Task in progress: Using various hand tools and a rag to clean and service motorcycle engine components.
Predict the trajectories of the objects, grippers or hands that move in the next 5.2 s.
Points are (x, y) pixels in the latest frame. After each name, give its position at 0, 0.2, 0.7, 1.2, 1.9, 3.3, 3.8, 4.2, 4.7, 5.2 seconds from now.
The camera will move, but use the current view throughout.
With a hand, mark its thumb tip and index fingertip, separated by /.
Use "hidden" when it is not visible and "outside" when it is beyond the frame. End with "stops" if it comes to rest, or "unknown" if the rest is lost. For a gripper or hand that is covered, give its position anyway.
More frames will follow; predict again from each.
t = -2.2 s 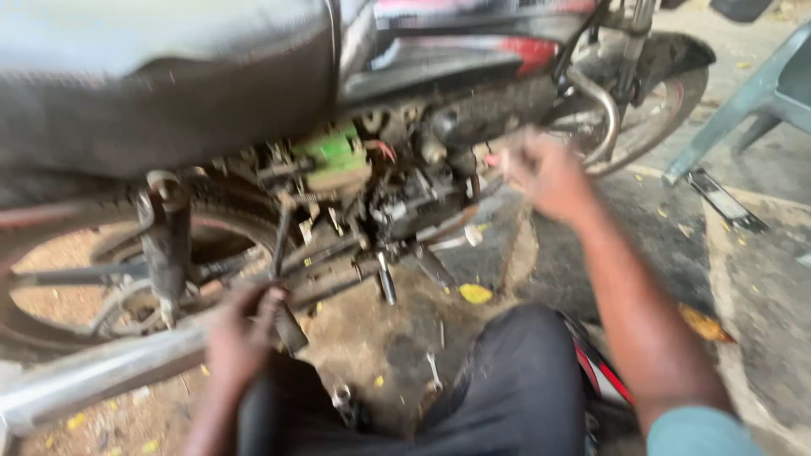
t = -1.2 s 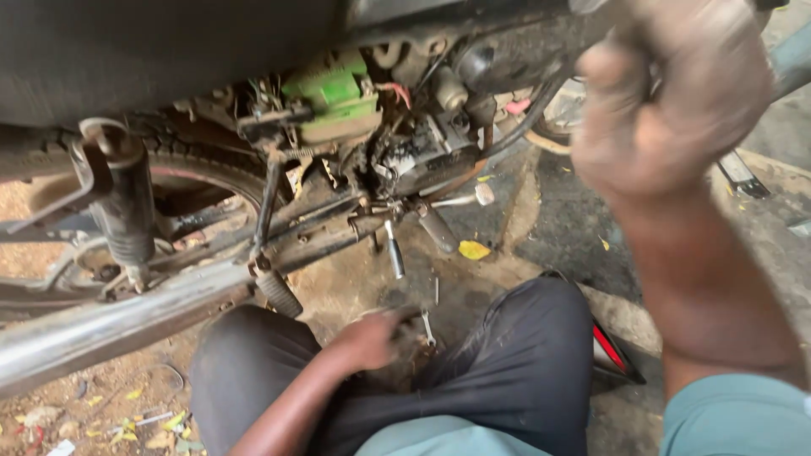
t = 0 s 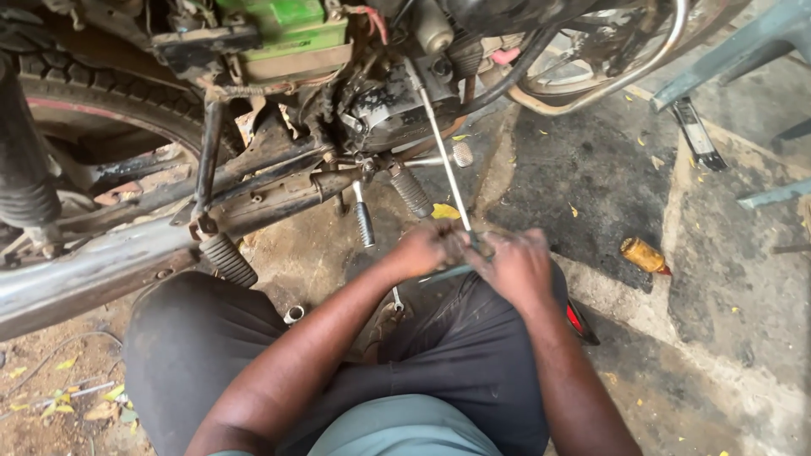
T-handle socket wrench with teal grip: (451, 177) (459, 165) (448, 158) (446, 155) (450, 153) (402, 167) (400, 166) (400, 171) (398, 202) (395, 198)
left hand: (467, 242)/(463, 236) (460, 282)/(461, 255) (465, 273)/(458, 262) (479, 273)/(464, 270) (468, 271)/(454, 272) (424, 275)/(416, 274) (419, 278)/(410, 275) (420, 276)/(411, 271) (412, 301)/(411, 297) (407, 296)/(410, 290)
right hand: (464, 251)/(474, 232) (482, 243)/(503, 230) (466, 249)/(489, 240) (470, 245)/(500, 252) (474, 237)/(511, 248) (433, 221)/(444, 213) (422, 221)/(442, 214) (425, 224)/(442, 219) (425, 256)/(437, 248) (430, 247)/(428, 229)

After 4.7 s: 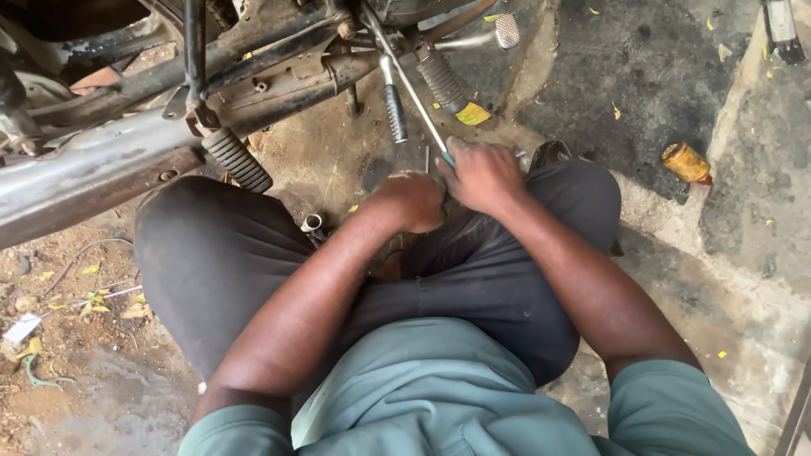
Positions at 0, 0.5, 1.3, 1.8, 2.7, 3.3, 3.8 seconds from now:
T-handle socket wrench with teal grip: (416, 99) (411, 96) (414, 106) (416, 105) (552, 79) (543, 45) (547, 47)
left hand: (428, 213)/(425, 209) (420, 209)/(422, 204) (431, 214)/(421, 212) (432, 215)/(417, 211) (547, 199)/(540, 180) (545, 167)/(531, 162) (551, 160)/(532, 167)
right hand: (443, 165)/(457, 157) (448, 155)/(448, 135) (431, 174)/(453, 175) (436, 160)/(453, 164) (542, 145)/(563, 136) (553, 103)/(563, 99) (550, 105)/(560, 104)

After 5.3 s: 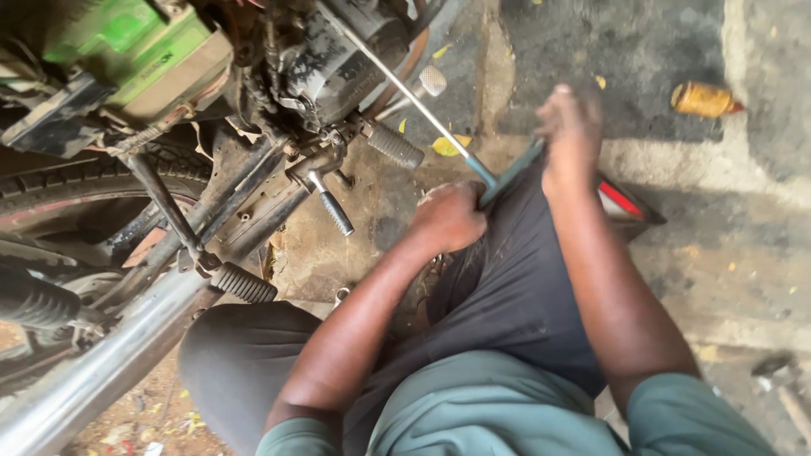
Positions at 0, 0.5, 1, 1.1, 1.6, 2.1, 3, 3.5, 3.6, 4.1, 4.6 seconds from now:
left hand: (478, 215)/(482, 194) (484, 208)/(486, 205) (540, 178)/(530, 159) (516, 179)/(514, 165) (489, 154)/(498, 176) (464, 144)/(469, 156) (443, 136)/(456, 145) (445, 131)/(462, 133) (443, 137)/(456, 127) (424, 124)/(441, 133) (416, 124)/(438, 134)
right hand: (542, 92)/(541, 98) (579, 89)/(575, 129) (397, 247)/(410, 233) (400, 240)/(409, 228) (523, 197)/(517, 187) (495, 270)/(477, 255) (510, 206)/(522, 190) (527, 261)/(513, 255) (538, 244)/(524, 239) (548, 217)/(548, 194) (487, 266)/(515, 199)

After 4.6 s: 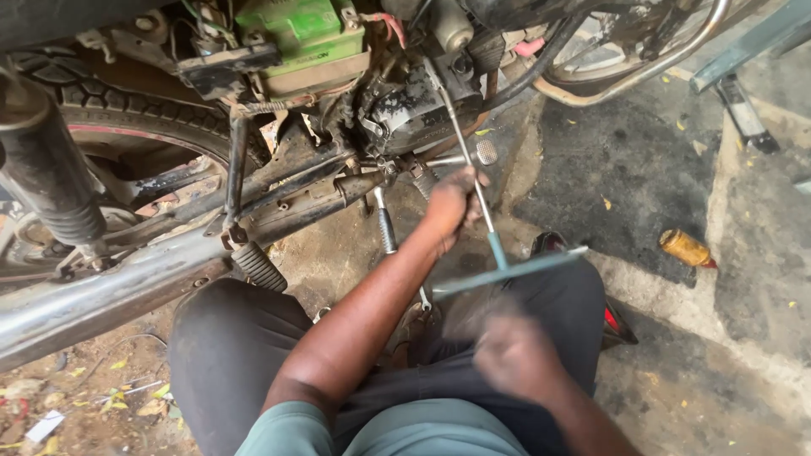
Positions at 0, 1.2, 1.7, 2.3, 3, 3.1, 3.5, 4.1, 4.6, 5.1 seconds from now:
T-handle socket wrench with teal grip: (471, 171) (486, 168) (480, 167) (485, 169) (484, 172) (475, 179) (440, 188) (378, 251) (357, 229) (429, 258)
dirty grey rag: hidden hidden hidden hidden hidden hidden hidden hidden (545, 369) (584, 338)
left hand: (469, 171)/(485, 184) (478, 159)/(488, 184) (486, 166)/(492, 180) (492, 177)/(495, 166) (489, 172)/(488, 155) (481, 175)/(487, 166) (437, 189)/(439, 190) (383, 247)/(376, 240) (339, 213)/(328, 205) (433, 256)/(436, 241)
right hand: (508, 313)/(547, 260) (497, 238)/(482, 223) (505, 233)/(482, 224) (505, 251)/(505, 245) (503, 253)/(493, 244) (497, 242)/(507, 239) (441, 105)/(457, 88) (517, 154)/(516, 153) (579, 350)/(575, 348) (594, 345)/(581, 343)

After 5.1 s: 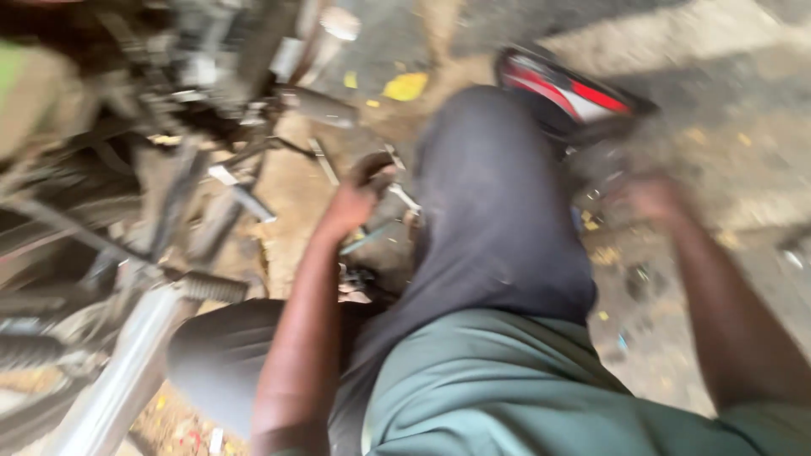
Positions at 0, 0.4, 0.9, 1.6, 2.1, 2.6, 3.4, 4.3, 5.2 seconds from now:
dirty grey rag: (606, 171) (345, 108) (248, 134) (263, 125) (268, 126) (237, 112) (219, 124) (313, 58) (310, 67)
long steel bolt: hidden hidden (303, 129) (314, 122) (318, 120) (328, 83) (365, 56) hidden hidden
left hand: (385, 174)/(385, 155) (366, 135)/(332, 88) (285, 137)/(266, 116) (275, 127)/(266, 109) (274, 121)/(278, 112) (224, 131)/(219, 107) (247, 130)/(225, 104) (316, 123)/(311, 113) (305, 123)/(307, 109)
right hand: (619, 173)/(605, 178) (389, 103)/(375, 69) (309, 143)/(306, 127) (302, 128)/(330, 118) (304, 125)/(330, 119) (358, 57)/(370, 89) (381, 34)/(384, 48) outside (293, 39)/(290, 40)

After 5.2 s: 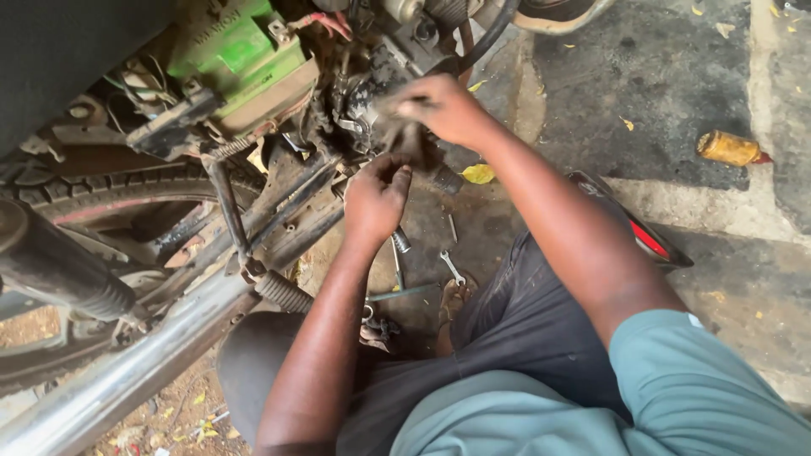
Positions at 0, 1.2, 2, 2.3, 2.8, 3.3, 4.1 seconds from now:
dirty grey rag: (408, 129) (369, 153) (395, 168) (421, 178) (378, 160) (398, 155) (415, 146)
left hand: (406, 170)/(406, 160) (406, 177)/(405, 168) (396, 165)/(372, 146) (424, 187)/(410, 165) (376, 159)/(357, 142) (404, 174)/(393, 150) (416, 169)/(402, 138)
right hand: (404, 106)/(399, 105) (370, 132)/(366, 130) (395, 144)/(392, 125) (431, 123)/(418, 109) (422, 143)/(412, 134) (418, 142)/(414, 130) (435, 131)/(448, 129)

